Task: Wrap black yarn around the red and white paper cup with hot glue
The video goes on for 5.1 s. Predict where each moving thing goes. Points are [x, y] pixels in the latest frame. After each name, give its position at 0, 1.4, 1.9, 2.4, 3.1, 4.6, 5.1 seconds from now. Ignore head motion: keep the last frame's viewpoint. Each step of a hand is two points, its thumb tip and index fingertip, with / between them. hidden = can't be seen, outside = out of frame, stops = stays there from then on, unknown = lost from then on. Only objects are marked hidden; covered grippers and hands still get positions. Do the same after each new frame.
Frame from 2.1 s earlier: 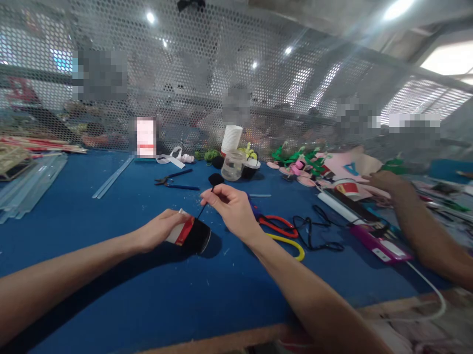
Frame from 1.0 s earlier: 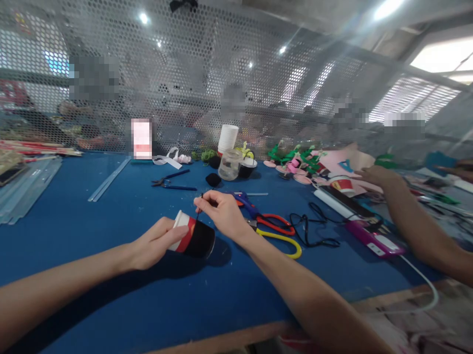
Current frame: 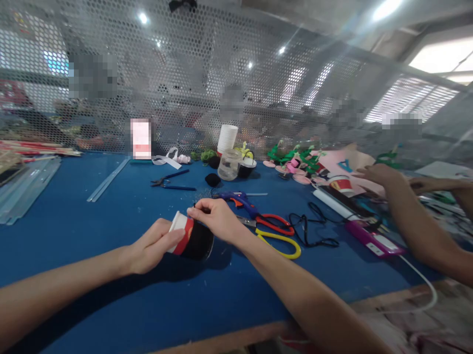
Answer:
red and white paper cup wrapped in black yarn: [191, 238] [182, 218] [180, 222] [185, 233] [179, 223] stops
black yarn strand: [194, 207] [206, 197] [206, 196] [186, 209] [205, 203] stops
left hand: [185, 228]/[168, 248] [176, 212]/[168, 232] [181, 202]/[183, 214] [189, 216]/[177, 232] [179, 206]/[177, 223] stops
right hand: [188, 210]/[197, 220] [196, 204]/[192, 217] [181, 236]/[185, 208] [193, 203]/[182, 208] [261, 171]/[259, 172] [254, 194]/[250, 195] [242, 208]/[245, 206]

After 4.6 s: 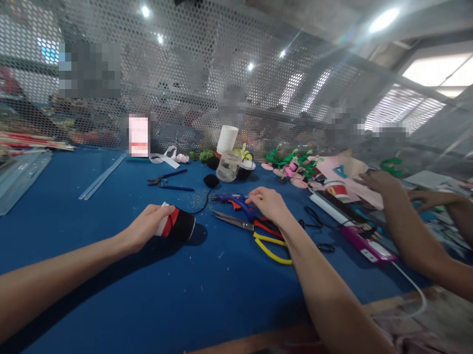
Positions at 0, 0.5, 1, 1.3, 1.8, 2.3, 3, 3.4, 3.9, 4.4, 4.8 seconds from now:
blue hot glue gun: [238, 202] [237, 201] [230, 200] [217, 216] [209, 227] [205, 232] [213, 219] [214, 217] [210, 227] [206, 230] [202, 235]
left hand: [176, 207]/[174, 223] [176, 206]/[173, 223] [175, 204]/[167, 223] [175, 205]/[166, 224] [174, 205]/[173, 221] [173, 204]/[169, 219] [177, 206]/[163, 226] [176, 210]/[163, 230] [175, 206]/[162, 225] [175, 204]/[166, 222] [174, 205]/[165, 222]
right hand: [253, 196]/[248, 198] [240, 210]/[243, 209] [224, 211]/[220, 217] [212, 227]/[213, 233] [210, 232]/[209, 232] [210, 236]/[209, 237] [214, 227]/[213, 232] [214, 227]/[215, 237] [214, 232]/[213, 236] [212, 237]/[212, 240] [211, 239]/[212, 243]

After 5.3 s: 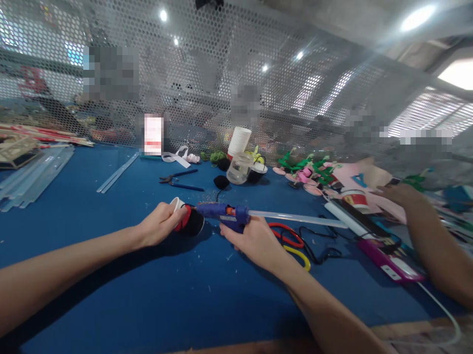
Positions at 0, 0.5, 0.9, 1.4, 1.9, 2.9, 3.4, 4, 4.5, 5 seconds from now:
red and white paper cup wrapped in black yarn: [187, 218] [187, 218] [185, 217] [184, 215] [184, 216] [187, 217] [186, 216] [187, 215] [194, 230] [193, 232]
blue hot glue gun: [229, 214] [229, 214] [226, 221] [216, 231] [223, 222] [226, 211] [253, 189] [244, 203] [257, 209] [257, 209]
black yarn strand: [217, 198] [217, 198] [217, 198] [217, 198] [217, 198] [217, 198] [217, 198] [217, 198] [194, 197] [204, 208]
left hand: [188, 208]/[174, 227] [188, 208]/[172, 226] [186, 203]/[173, 222] [185, 201]/[173, 219] [186, 202]/[174, 220] [188, 206]/[173, 224] [185, 204]/[170, 221] [185, 203]/[168, 219] [193, 217]/[174, 236] [195, 210]/[184, 230]
right hand: [225, 223]/[225, 233] [225, 224]/[225, 234] [224, 231]/[223, 235] [220, 239]/[221, 244] [224, 232]/[220, 232] [222, 221]/[223, 228] [249, 192]/[250, 204] [239, 196]/[239, 208] [190, 198]/[187, 202] [208, 191]/[208, 201]

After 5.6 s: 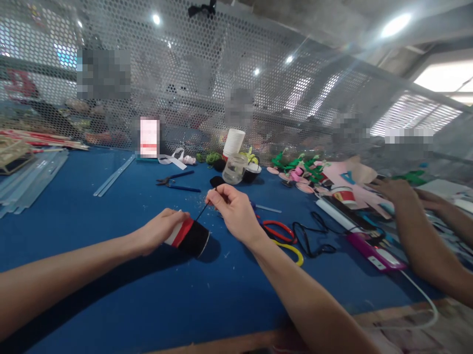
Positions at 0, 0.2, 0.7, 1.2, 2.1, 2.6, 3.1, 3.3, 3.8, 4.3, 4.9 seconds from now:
red and white paper cup wrapped in black yarn: [188, 235] [191, 236] [194, 236] [194, 234] [190, 212] [184, 226] [187, 229] [183, 220] stops
blue hot glue gun: [253, 208] [253, 208] [253, 208] [253, 208] [253, 208] [253, 208] [253, 208] [253, 208] [244, 203] [238, 200] [220, 223]
black yarn strand: [202, 210] [203, 211] [203, 209] [202, 204] [212, 195] [203, 201] [197, 202] [204, 200] stops
left hand: [192, 212]/[182, 228] [194, 214]/[181, 232] [194, 217]/[178, 238] [191, 222]/[172, 242] [186, 205]/[174, 224] [191, 209]/[188, 224] [190, 212]/[181, 229] [184, 205]/[180, 221] [185, 204]/[179, 223] [184, 204]/[179, 224] [184, 204]/[184, 223]
right hand: [209, 191]/[210, 201] [208, 191]/[209, 203] [203, 197]/[205, 207] [196, 205]/[202, 217] [202, 199]/[192, 211] [187, 229]/[187, 208] [215, 198]/[209, 201] [245, 189]/[242, 198] [249, 214]/[249, 212] [231, 218]/[227, 220] [214, 233]/[211, 229]

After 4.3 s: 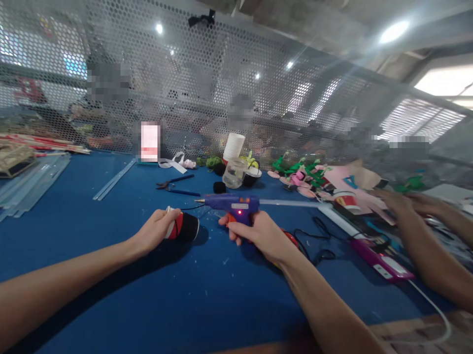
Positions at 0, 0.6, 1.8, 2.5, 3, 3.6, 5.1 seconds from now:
blue hot glue gun: [236, 206] [218, 229] [211, 243] [220, 231] [222, 228] [223, 227] [219, 236]
right hand: [230, 223]/[226, 225] [213, 239]/[210, 234] [216, 251]/[215, 256] [217, 239]/[216, 240] [217, 236]/[215, 237] [218, 234]/[216, 234] [218, 244]/[217, 247]

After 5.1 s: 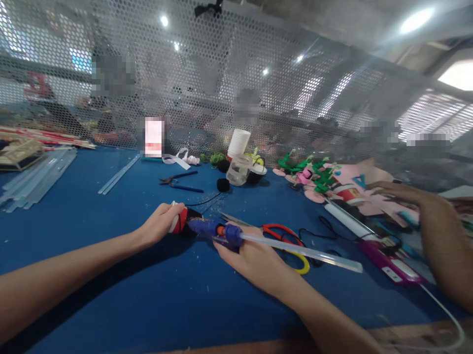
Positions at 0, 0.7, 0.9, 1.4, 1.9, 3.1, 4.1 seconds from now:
red and white paper cup wrapped in black yarn: [185, 219] [184, 221] [183, 217] [183, 216] hidden [190, 235] [194, 236]
blue hot glue gun: [221, 232] [235, 211] [243, 201] [242, 203] hidden [244, 205] [244, 205]
black yarn strand: [208, 201] [208, 201] [208, 201] [208, 201] [207, 197] [208, 212] [207, 204]
right hand: [220, 240]/[219, 243] [226, 224]/[229, 237] [237, 206]/[238, 217] [237, 201]/[246, 214] [216, 190]/[214, 208] [206, 203]/[206, 209] [197, 211]/[200, 218]

